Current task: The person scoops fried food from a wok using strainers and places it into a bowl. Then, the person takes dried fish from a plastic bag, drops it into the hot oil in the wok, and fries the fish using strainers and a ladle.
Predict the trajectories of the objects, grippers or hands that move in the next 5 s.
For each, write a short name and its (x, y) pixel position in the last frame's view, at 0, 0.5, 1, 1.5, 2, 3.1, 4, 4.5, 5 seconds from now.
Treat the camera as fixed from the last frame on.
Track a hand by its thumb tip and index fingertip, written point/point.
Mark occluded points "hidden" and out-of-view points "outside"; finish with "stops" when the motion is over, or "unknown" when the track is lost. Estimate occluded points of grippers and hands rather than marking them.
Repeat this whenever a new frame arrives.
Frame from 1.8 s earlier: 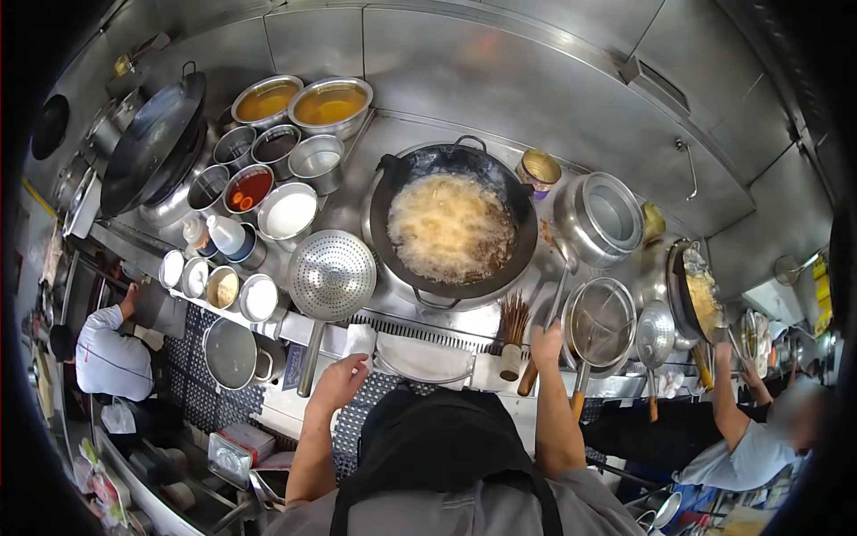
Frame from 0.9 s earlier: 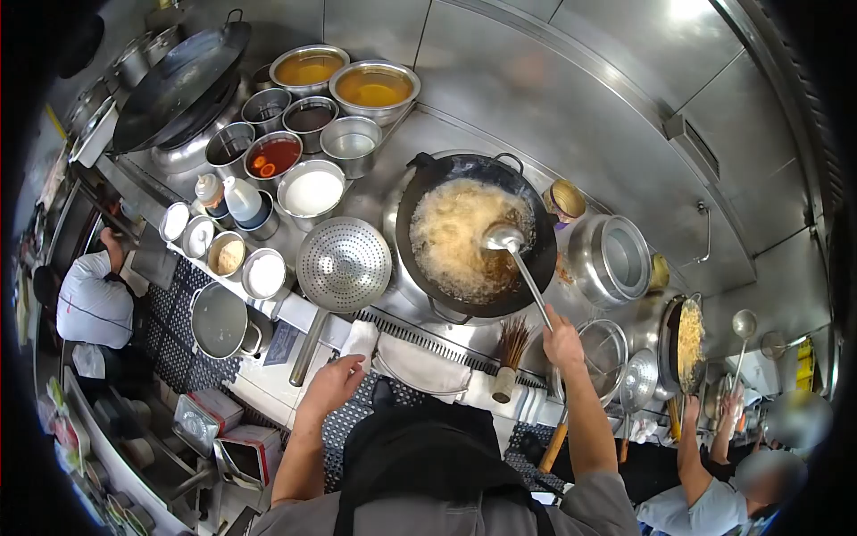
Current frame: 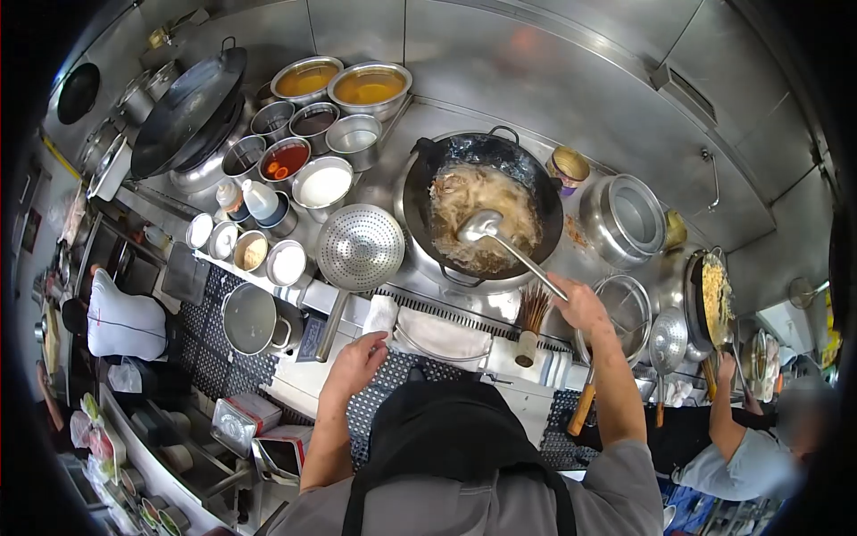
long steel ladle with wooden grip: (482, 226) (530, 227) (520, 233) (475, 190) (489, 190) (503, 168) (562, 204) (569, 278) (565, 278)
left hand: (385, 353)/(385, 338) (378, 356)/(378, 341) (376, 365)/(375, 350) (386, 404)/(379, 388) (414, 409)/(408, 393) (371, 387)/(369, 369) (434, 375)/(437, 357) (424, 386)/(430, 368) (413, 387)/(421, 369)
right hand: (558, 300)/(552, 274) (603, 326)/(600, 295) (584, 314)/(582, 288) (533, 265)/(532, 242) (554, 287)/(553, 266) (520, 242)/(522, 235) (567, 326)/(583, 305) (546, 358)/(561, 346) (551, 338)/(560, 327)

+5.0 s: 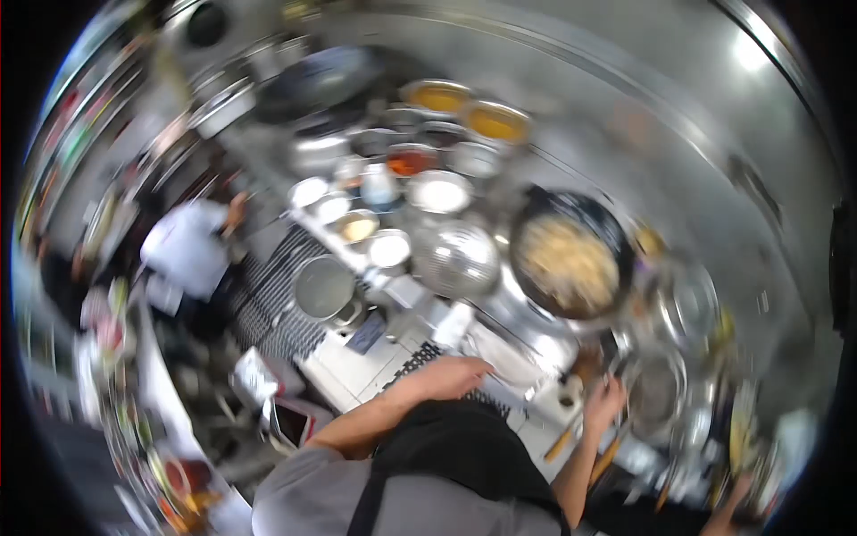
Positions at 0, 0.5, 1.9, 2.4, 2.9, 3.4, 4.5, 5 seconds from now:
left hand: (478, 384)/(489, 371) (422, 387)/(425, 372) (409, 377)/(409, 365) (435, 362)/(422, 357) (507, 387)/(499, 380) (579, 475)/(580, 468) unknown
right hand: (599, 384)/(609, 377) (579, 308)/(583, 294) (540, 307)/(540, 296) (579, 357)/(583, 347) (644, 441)/(655, 432) outside outside outside

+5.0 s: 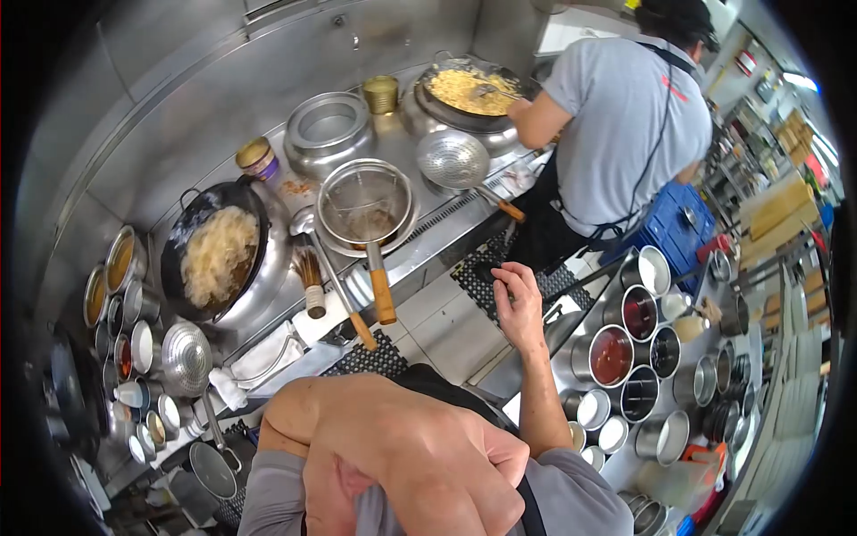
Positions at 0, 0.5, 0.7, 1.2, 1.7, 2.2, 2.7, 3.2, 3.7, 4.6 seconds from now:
wire mesh strainer with wooden handle: (364, 202) (364, 202) (364, 202) (362, 202) (351, 206) (318, 160) (222, 192) (195, 250) (217, 188) (191, 224)
large perforated steel skimmer: (186, 359) (186, 359) (186, 359) (186, 359) (186, 359) (187, 360) (170, 365) (141, 376) (135, 358) (141, 357)
left hand: outside (265, 520)/(359, 511) (286, 418)/(306, 389) (219, 385)/(224, 386) (208, 389)/(206, 391) (216, 421)/(214, 422) (205, 424)/(208, 427) (187, 437)/(189, 441) (179, 425)/(179, 428) (184, 429)/(183, 428)
right hand: (499, 284)/(499, 273) (459, 273)/(455, 264) (433, 262)/(428, 253) (398, 266)/(387, 284) (360, 282)/(355, 282) (318, 285)/(324, 272) (246, 243)/(252, 232) (227, 259)/(227, 246) (250, 242)/(253, 226) (233, 277)/(229, 259)

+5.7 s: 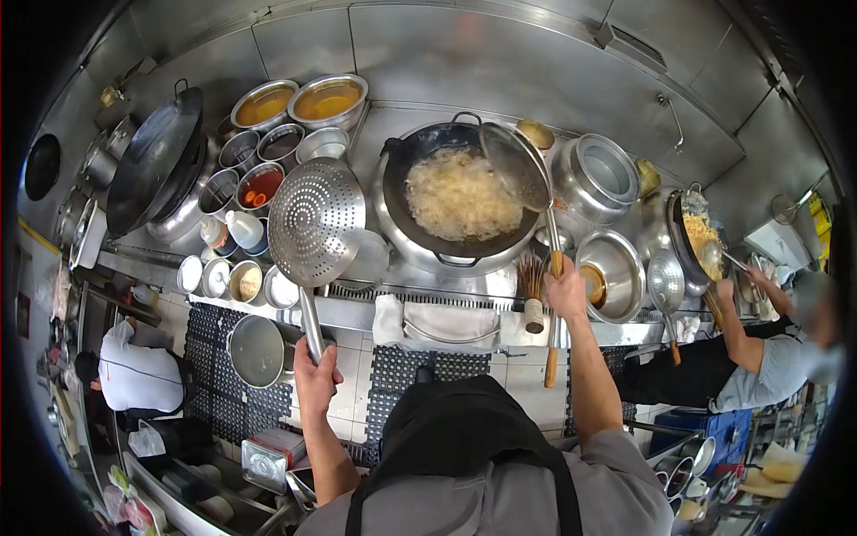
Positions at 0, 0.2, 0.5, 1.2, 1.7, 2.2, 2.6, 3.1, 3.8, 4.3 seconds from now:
wire mesh strainer with wooden handle: (514, 167) (522, 162) (489, 157) (515, 136) (529, 140) (569, 181) (570, 145) (539, 156) (457, 154) (458, 155)
large perforated steel skimmer: (316, 222) (312, 221) (305, 226) (306, 209) (326, 197) (328, 191) (355, 176) (349, 195) (313, 204) (338, 173)
left hand: (333, 347)/(324, 341) (329, 347)/(319, 339) (326, 354)/(314, 343) (323, 334)/(313, 325) (332, 321)/(321, 312) (330, 317)/(315, 304) (345, 299)/(327, 284) (341, 319)/(323, 303) (321, 333)/(302, 319) (334, 305)/(316, 287)
right hand: (550, 276)/(555, 261) (542, 257)/(548, 247) (503, 244)/(504, 239) (545, 241)/(552, 227) (551, 244)/(558, 230) (568, 252)/(573, 251) (570, 255)/(582, 244) (551, 262)/(561, 248) (507, 236)/(506, 230) (502, 270)/(507, 256)

